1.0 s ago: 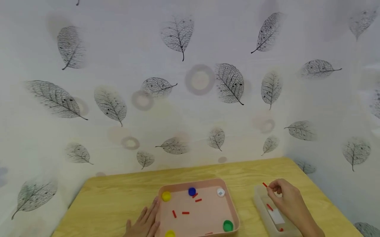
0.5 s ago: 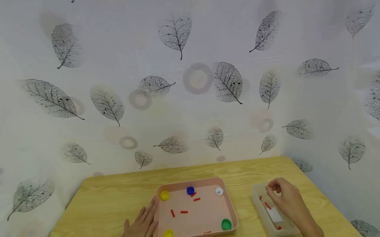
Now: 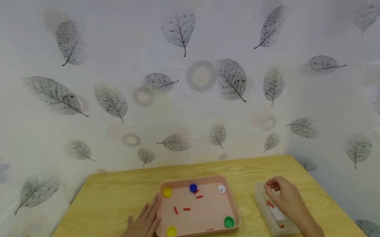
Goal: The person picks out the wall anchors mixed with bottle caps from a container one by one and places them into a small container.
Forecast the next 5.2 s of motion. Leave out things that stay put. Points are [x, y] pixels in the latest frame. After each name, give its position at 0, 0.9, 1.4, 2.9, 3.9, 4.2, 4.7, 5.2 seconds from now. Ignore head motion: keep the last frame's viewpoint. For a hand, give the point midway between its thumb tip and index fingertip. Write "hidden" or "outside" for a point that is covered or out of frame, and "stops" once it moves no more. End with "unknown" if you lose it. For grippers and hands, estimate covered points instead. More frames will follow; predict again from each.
red wall anchor: [200, 197] [200, 197] [200, 197] [199, 197] [199, 195] [201, 196] [205, 196] [212, 198]
right hand: [265, 186] [238, 191] [223, 192] [202, 197] [202, 197] [204, 198] [208, 200] [216, 201]

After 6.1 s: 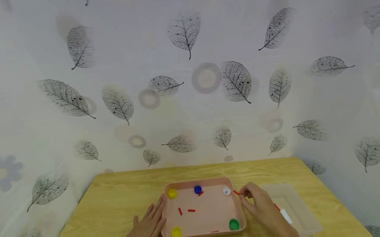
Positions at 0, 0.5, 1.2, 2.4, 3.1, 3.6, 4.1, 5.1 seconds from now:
red wall anchor: [236, 192] [251, 187] [263, 185] [270, 200] stops
right hand: [240, 197] [255, 192] [267, 189] [271, 192] [257, 192] [246, 193] [226, 191] [206, 191]

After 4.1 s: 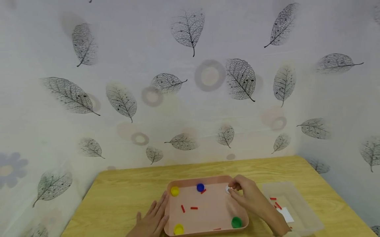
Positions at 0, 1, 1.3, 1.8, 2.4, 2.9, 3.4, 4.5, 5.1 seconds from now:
red wall anchor: [203, 191] [203, 191] [203, 191] [203, 191] [201, 193] [203, 194] [208, 195] [237, 196] [256, 188]
right hand: [229, 190] [209, 190] [207, 192] [205, 192] [203, 193] [206, 195] [211, 197] [240, 201] [261, 193]

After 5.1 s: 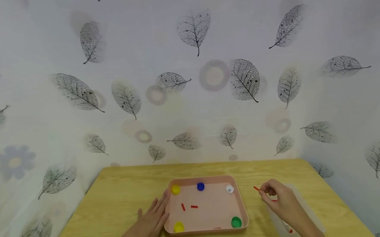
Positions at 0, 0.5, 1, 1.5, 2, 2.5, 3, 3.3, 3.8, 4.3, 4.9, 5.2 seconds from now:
red wall anchor: [256, 188] [266, 188] [270, 190] [269, 192] [272, 200] hidden hidden hidden hidden hidden hidden hidden
right hand: [261, 193] [269, 191] [273, 193] [272, 196] [272, 195] [268, 192] [253, 195] [244, 200] [226, 204] [211, 208] [201, 209] [197, 209]

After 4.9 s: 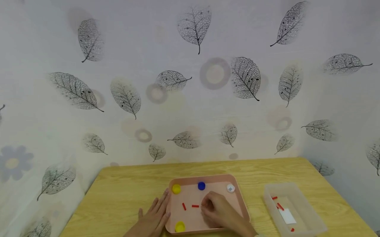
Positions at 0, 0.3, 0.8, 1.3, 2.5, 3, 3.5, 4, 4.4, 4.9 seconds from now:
red wall anchor: [195, 206] [195, 206] [195, 206] [195, 207] [216, 203] [229, 199] [245, 191] [260, 186] [269, 185] [276, 186]
right hand: [202, 208] [198, 208] [197, 208] [198, 210] [220, 206] [233, 202] [249, 196] [263, 190] [273, 188] [279, 190]

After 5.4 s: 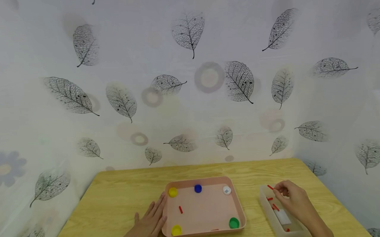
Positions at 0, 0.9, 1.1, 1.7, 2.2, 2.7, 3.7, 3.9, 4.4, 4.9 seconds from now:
red wall anchor: [271, 187] hidden hidden [289, 210] stops
left hand: [169, 212] [168, 207] stops
right hand: [274, 191] [266, 190] [260, 191] [241, 196] [223, 200] [206, 204] [185, 209] [183, 209] stops

